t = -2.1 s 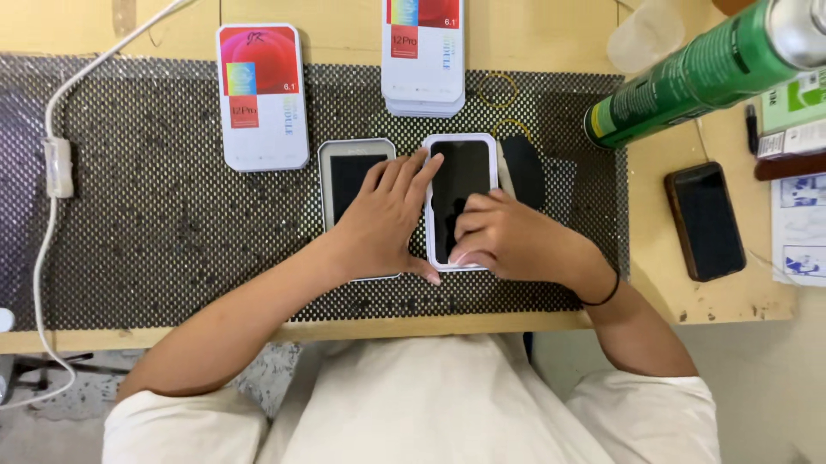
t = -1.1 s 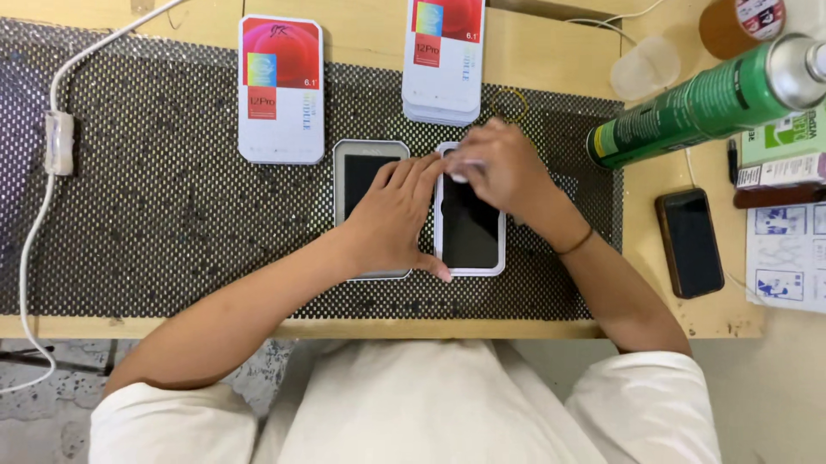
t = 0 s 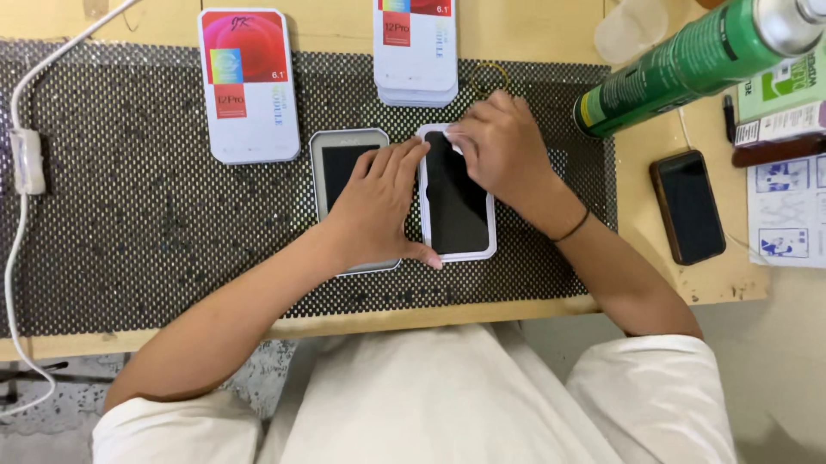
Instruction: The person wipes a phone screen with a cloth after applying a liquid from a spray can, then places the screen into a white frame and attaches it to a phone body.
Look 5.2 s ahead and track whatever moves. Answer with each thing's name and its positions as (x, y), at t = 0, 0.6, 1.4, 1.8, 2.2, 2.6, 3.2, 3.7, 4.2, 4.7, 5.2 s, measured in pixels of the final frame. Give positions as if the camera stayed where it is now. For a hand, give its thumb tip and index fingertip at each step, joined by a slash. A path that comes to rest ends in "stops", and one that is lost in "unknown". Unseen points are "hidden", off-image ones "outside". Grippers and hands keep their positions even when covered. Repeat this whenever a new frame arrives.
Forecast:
white cleaning cloth: (454, 139) (446, 184) (440, 161) (441, 154) (472, 152) (466, 145) (442, 202) (447, 245) (549, 159) (530, 129) (541, 140)
red and white box lid: (355, 201) (355, 201) (355, 201) (355, 201) (355, 201) (355, 201) (355, 201) (355, 201) (358, 204) (363, 201) (398, 198)
left hand: (440, 276)/(424, 146) (438, 276)/(427, 145) (437, 277)/(429, 144) (438, 278)/(428, 145) (439, 276)/(427, 145) (439, 276)/(429, 145) (438, 277)/(430, 144) (431, 277)/(428, 143) (376, 172)/(355, 115) (372, 148)/(354, 114) (383, 111)/(387, 112)
right hand: (449, 136)/(456, 139) (453, 186)/(444, 192) (440, 161)/(438, 163) (433, 153)/(435, 151) (471, 150)/(472, 154) (461, 145)/(464, 151) (444, 206)/(443, 213) (455, 248)/(454, 255) (529, 160)/(530, 156) (488, 158)/(496, 137) (462, 204)/(447, 173)

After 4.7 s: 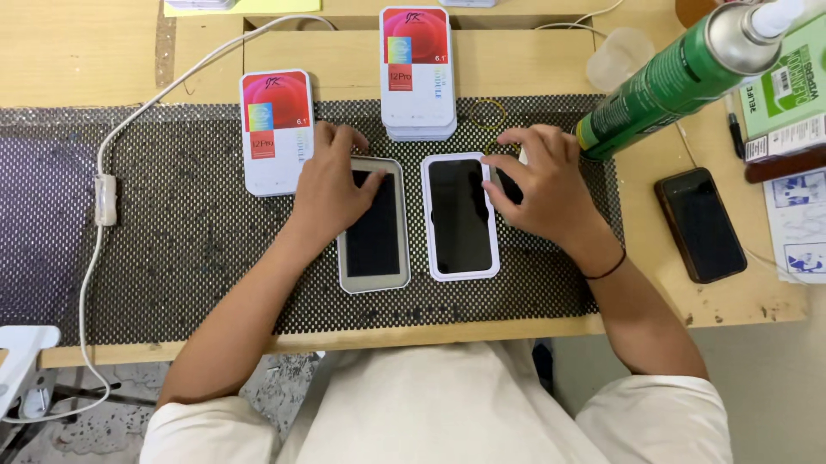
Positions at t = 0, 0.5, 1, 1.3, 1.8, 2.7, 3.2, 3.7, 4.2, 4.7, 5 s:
red and white box lid: (372, 224) (401, 221) (465, 214) (468, 215) (465, 216) (432, 213) (341, 142) (278, 132) stops
left hand: (380, 178)/(362, 149) (386, 146)/(391, 146) (442, 273)/(452, 192) (448, 269)/(456, 195) (449, 270)/(449, 192) (456, 240)/(397, 151) (380, 164)/(294, 78) (320, 134)/(251, 79) (320, 133)/(253, 81) (315, 139)/(254, 79) (376, 135)/(335, 67)
right hand: (484, 182)/(490, 163) (456, 223)/(442, 196) (480, 221)/(482, 152) (492, 236)/(493, 169) (491, 247)/(493, 163) (470, 235)/(467, 171) (487, 231)/(442, 195) (476, 234)/(434, 219) (470, 234)/(434, 225) (470, 229)/(439, 222) (464, 223)/(438, 221)

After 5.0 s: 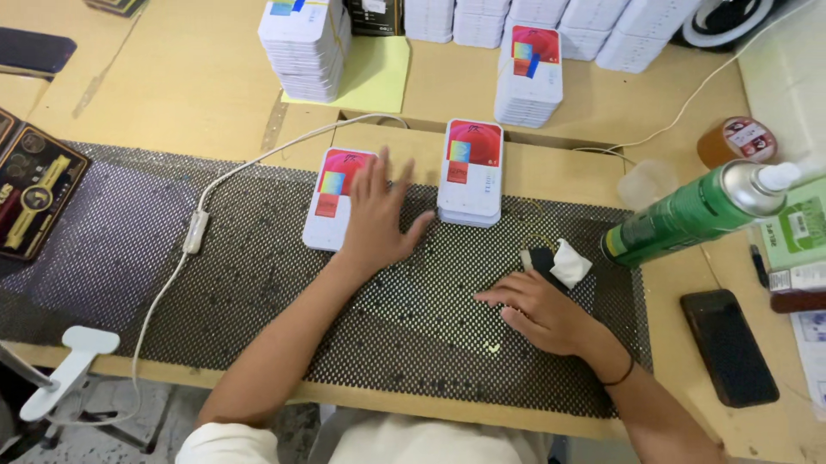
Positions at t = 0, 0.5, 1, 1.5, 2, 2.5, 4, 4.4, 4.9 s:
red and white box lid: (471, 169) (460, 192) (487, 284) (481, 291) (481, 289) (426, 271) (402, 272) stops
left hand: (434, 218)/(412, 162) (455, 245)/(436, 227) (478, 348)/(465, 312) (508, 380)/(472, 290) (514, 357)/(470, 291) (408, 335)/(382, 352) (468, 300)/(459, 284) stops
right hand: (502, 305)/(476, 299) (500, 288)/(495, 266) (523, 294)/(520, 290) (524, 321)/(531, 327) (519, 317)/(527, 322) (520, 306)/(522, 309) (514, 296)/(516, 302) stops

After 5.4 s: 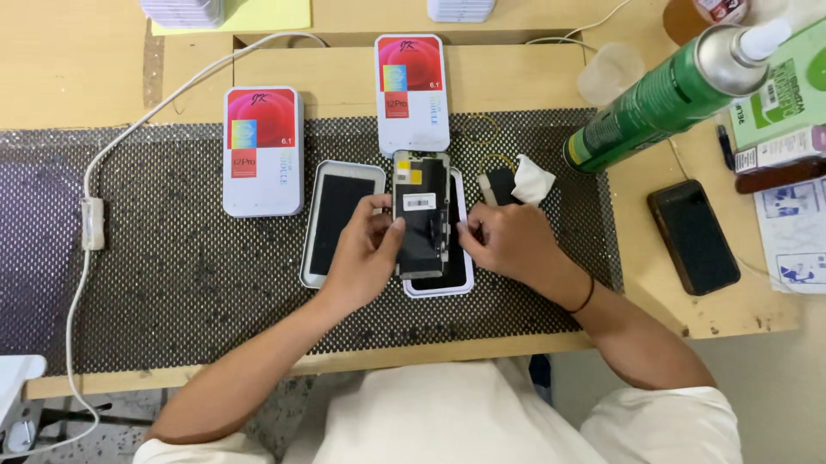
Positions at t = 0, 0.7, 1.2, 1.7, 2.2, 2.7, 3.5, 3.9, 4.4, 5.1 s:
white cleaning cloth: (532, 180) hidden hidden hidden hidden (530, 180) outside (810, 5) (803, 2) (448, 231)
white box tray with black foam: (438, 233) (517, 165) (521, 164) (521, 164) (531, 146) (517, 104) stops
phone screen with barcode sticker: (421, 214) (417, 203) (445, 229) (431, 240) (432, 246) (431, 243) stops
white instruction card: hidden hidden (401, 214) (359, 216) stops
left hand: (400, 226)/(400, 208) (399, 219)/(394, 198) (402, 214)/(385, 197) (348, 216)/(329, 177) (433, 293)/(432, 245) (432, 288)/(431, 244) (438, 283)/(439, 237) (437, 282)/(437, 237) (436, 279)/(438, 235) (413, 316)/(409, 198)
right hand: (463, 227)/(479, 233) (514, 165)/(528, 158) (466, 215)/(465, 223) (453, 233)/(457, 215) (494, 200)/(499, 193) (521, 194)/(528, 180) outside outside outside (444, 236)/(443, 225)

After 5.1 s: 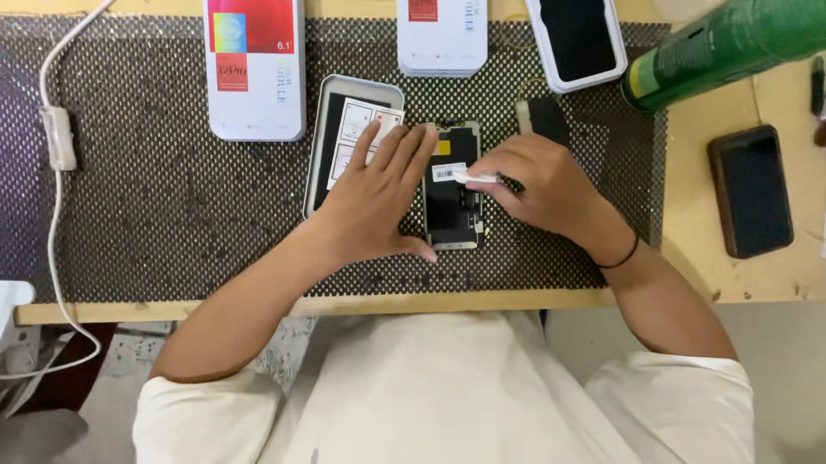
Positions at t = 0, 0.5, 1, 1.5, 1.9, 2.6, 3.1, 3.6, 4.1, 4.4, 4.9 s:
white cleaning cloth: (475, 178) (465, 161) (459, 146) (438, 145) (442, 143) (434, 150) (449, 142) (463, 161) (424, 169) (422, 163) (423, 202)
left hand: (430, 271)/(431, 137) (455, 271)/(438, 225) (453, 266)/(442, 224) (456, 263)/(444, 221) (454, 263)/(444, 220) (451, 264)/(440, 220) (432, 214)/(415, 186) (438, 260)/(408, 150) (435, 264)/(412, 153) (433, 267)/(411, 152) (428, 275)/(412, 154)
right hand: (470, 184)/(469, 171) (469, 173)/(469, 167) (465, 151)/(467, 149) (441, 148)/(446, 147) (447, 151)/(456, 152) (439, 154)/(450, 152) (455, 147)/(457, 148) (458, 167)/(459, 158) (432, 176)/(429, 173) (423, 174)/(429, 170) (421, 219)/(430, 208)

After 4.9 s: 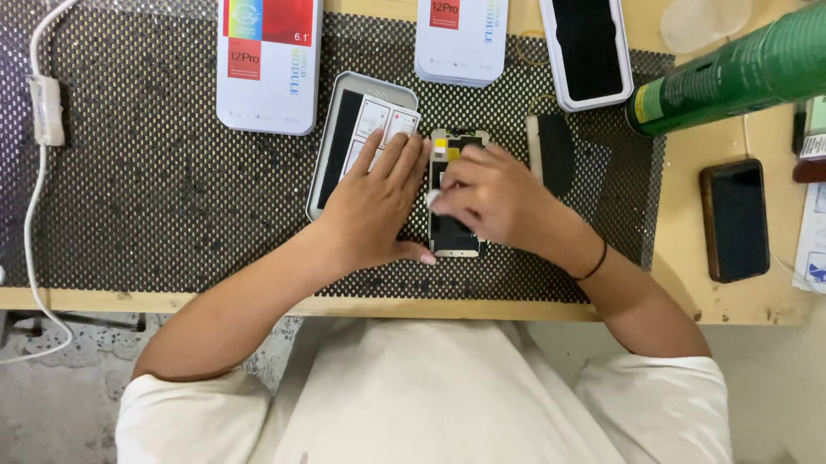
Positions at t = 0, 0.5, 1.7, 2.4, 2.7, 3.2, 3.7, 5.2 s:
white cleaning cloth: (434, 198) (445, 201) (476, 196) (485, 205) (487, 172) (507, 163) (582, 206) hidden
white instruction card: (381, 147) (381, 147) (381, 147) (381, 147) (381, 147) (402, 144) stops
left hand: (430, 273)/(426, 149) (426, 274)/(425, 151) (430, 271)/(431, 151) (432, 271)/(435, 151) (432, 270)/(436, 150) (460, 235)/(451, 161) (470, 245)/(459, 228) (445, 218)/(425, 213)
right hand: (432, 215)/(439, 205) (441, 216)/(447, 198) (462, 202)/(470, 195) (474, 216)/(477, 207) (477, 171)/(480, 155) (499, 152)/(507, 147) (560, 200)/(562, 202) (498, 198)/(494, 188)

